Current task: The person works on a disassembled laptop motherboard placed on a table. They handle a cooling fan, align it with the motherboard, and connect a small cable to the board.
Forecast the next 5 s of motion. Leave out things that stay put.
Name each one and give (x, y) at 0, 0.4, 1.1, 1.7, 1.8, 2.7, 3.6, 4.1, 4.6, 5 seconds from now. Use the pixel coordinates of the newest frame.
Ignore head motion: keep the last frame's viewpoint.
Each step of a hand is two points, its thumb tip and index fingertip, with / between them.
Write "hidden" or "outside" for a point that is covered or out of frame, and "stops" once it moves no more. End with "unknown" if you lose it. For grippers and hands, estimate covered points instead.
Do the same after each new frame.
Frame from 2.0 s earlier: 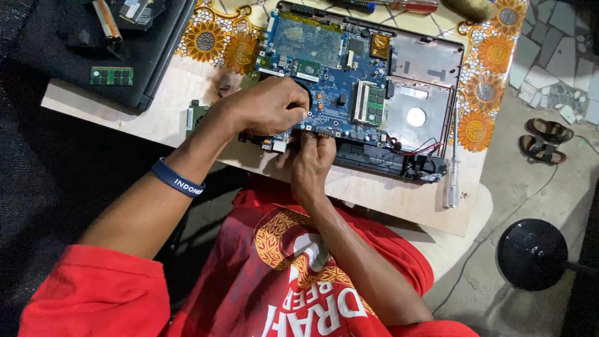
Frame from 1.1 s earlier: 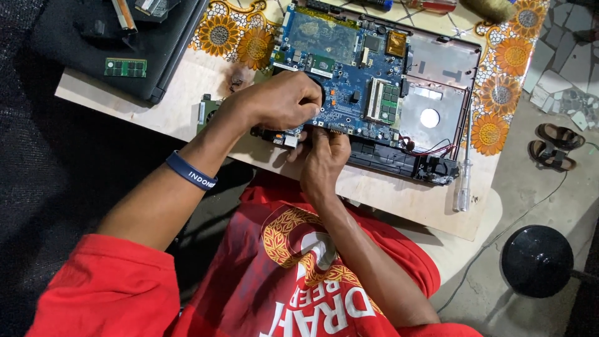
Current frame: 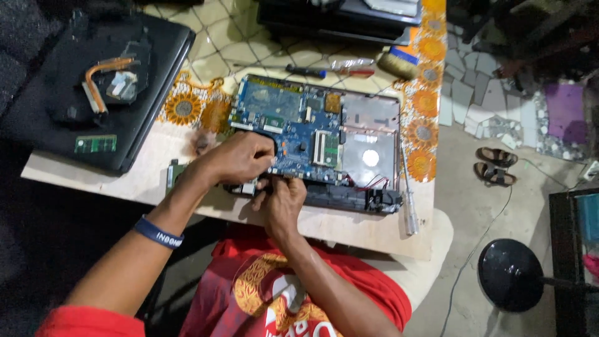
right hand: (276, 178)/(268, 178) (274, 179)/(265, 180) (278, 179)/(272, 180) (275, 176)/(267, 178) (274, 176)/(265, 180) (271, 175)/(268, 174) (271, 176)/(258, 194) (261, 176)/(255, 195) (267, 174)/(271, 181) (276, 176)/(276, 182)

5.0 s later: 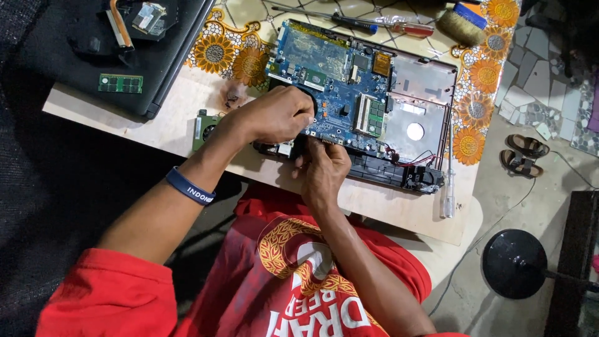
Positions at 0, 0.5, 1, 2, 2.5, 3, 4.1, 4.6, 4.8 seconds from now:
red and black wire: (419, 159) (419, 159) (419, 159) (419, 159) (419, 159) (419, 159) (419, 159) (421, 147) (420, 146)
left hand: (307, 116)/(298, 130) (309, 116)/(297, 131) (309, 120)/(297, 130) (311, 119)/(301, 130) (312, 145)/(302, 132) (324, 140)/(315, 131) (319, 140)/(315, 125) (317, 138)/(316, 123) (312, 143)/(314, 123)
right hand: (311, 140)/(311, 146) (312, 137)/(307, 141) (310, 138)/(301, 142) (312, 137)/(302, 143) (343, 171)/(340, 160) (395, 180)/(394, 167) (460, 132)/(445, 128) (438, 152)/(432, 148) (442, 152)/(434, 155)

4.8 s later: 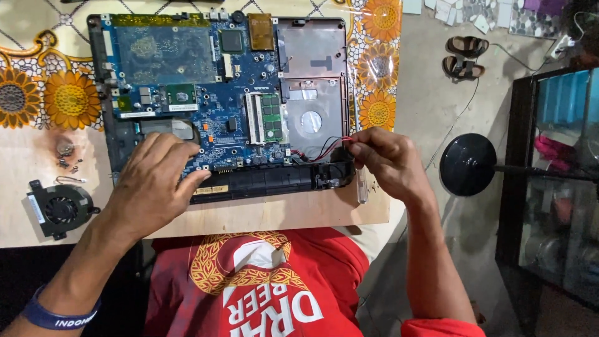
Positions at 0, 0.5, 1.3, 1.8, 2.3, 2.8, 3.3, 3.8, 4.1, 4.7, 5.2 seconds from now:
blue laptop motherboard: (197, 95) (198, 97) (203, 96) (192, 106) (182, 124) (203, 88) (205, 96) (205, 96) (205, 96) (216, 106) (201, 103)
left hand: (206, 175)/(197, 152) (201, 175)/(198, 150) (203, 175)/(195, 155) (193, 189)/(187, 165) (187, 216)/(184, 181) (209, 174)/(199, 148) (159, 215)/(156, 160) (167, 206)/(163, 159) (159, 207)/(125, 158) (171, 214)/(134, 173) (142, 208)/(115, 173)
right hand: (354, 148)/(349, 151) (363, 140)/(359, 141) (366, 130)/(357, 127) (372, 131)/(367, 122) (378, 141)/(375, 131) (391, 128)/(386, 125) (397, 130)/(393, 128) (393, 134)/(391, 130) (388, 115)/(380, 112) (306, 174)/(314, 134) (300, 168)/(301, 142)

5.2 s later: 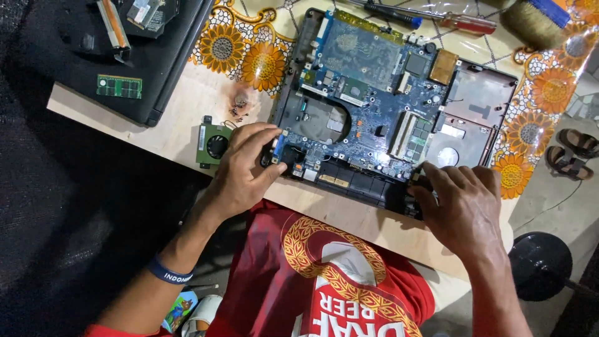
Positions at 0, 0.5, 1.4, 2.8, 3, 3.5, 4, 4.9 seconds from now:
blue laptop motherboard: (365, 101) (354, 102) stops
laptop cooling fan: (216, 145) (216, 145) (216, 145) (216, 145) (216, 145) (205, 141) (284, 191) (310, 222)
left hand: (283, 165)/(278, 130) (263, 152)/(266, 135) (310, 181)/(315, 143) (299, 175)/(299, 153) (229, 157)/(206, 124) (218, 158)/(186, 118) (299, 219)/(262, 162) (312, 258)/(311, 199)
right hand: (412, 188)/(422, 167) (399, 190)/(414, 165) (396, 184)/(407, 173) (433, 207)/(441, 184) (435, 206)/(443, 185) (436, 210)/(443, 186) (361, 232)/(349, 203) (345, 216)/(338, 202)

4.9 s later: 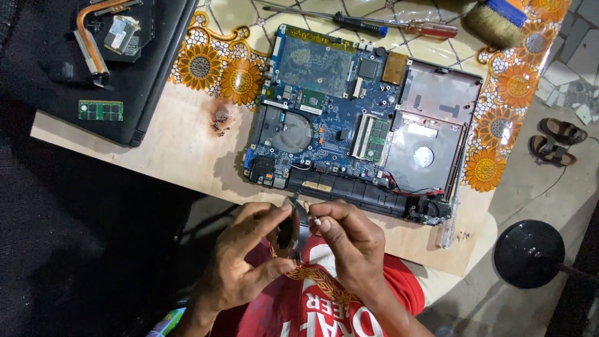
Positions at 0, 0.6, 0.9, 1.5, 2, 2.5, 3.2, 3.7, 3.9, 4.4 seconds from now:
blue laptop motherboard: (327, 111) (327, 111) (327, 111) (328, 110) (332, 114) (419, 100) (507, 144) stops
laptop cooling fan: (292, 230) (242, 196) (211, 154) (211, 151) (206, 151) (262, 174) (337, 171) (373, 168) (419, 168) (522, 182)
left hand: (291, 266)/(287, 209) (245, 219)/(240, 184) (223, 167)/(201, 141) (223, 166)/(203, 142) (206, 174)/(188, 146) (241, 200)/(246, 155) (344, 194)/(324, 144) (358, 180)/(373, 144) (407, 185)/(429, 148) (530, 185)/(531, 168)
right hand: (322, 222)/(315, 210) (340, 194)/(335, 194) (324, 111)/(330, 80) (271, 114)/(266, 60) (272, 109)/(265, 41) (404, 152)/(411, 48) (574, 173)/outside (582, 183)/outside (585, 181)/outside (584, 200)/(577, 153)

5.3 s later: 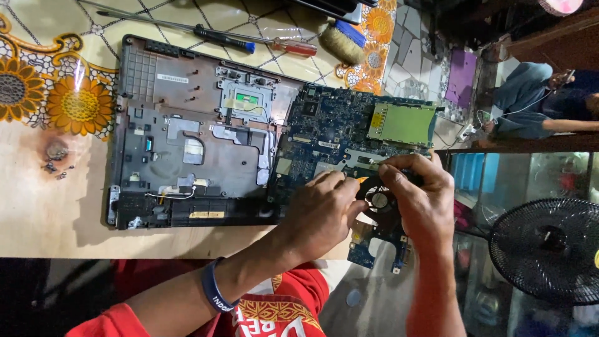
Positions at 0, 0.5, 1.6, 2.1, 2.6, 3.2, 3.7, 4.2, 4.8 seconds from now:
laptop cooling fan: (379, 200) (384, 208) (375, 209) (370, 205) (364, 205) stops
left hand: (363, 202)/(358, 192) (354, 161)/(367, 162) (318, 193)/(335, 161) (322, 188)/(333, 160) stops
right hand: (382, 172)/(382, 164) (377, 180)/(379, 171) (375, 183)/(381, 175) (388, 188)/(380, 189) (368, 181)/(368, 179) (364, 184)/(366, 183) (363, 179)/(367, 182) (356, 178)/(364, 179) (359, 180)/(360, 176)

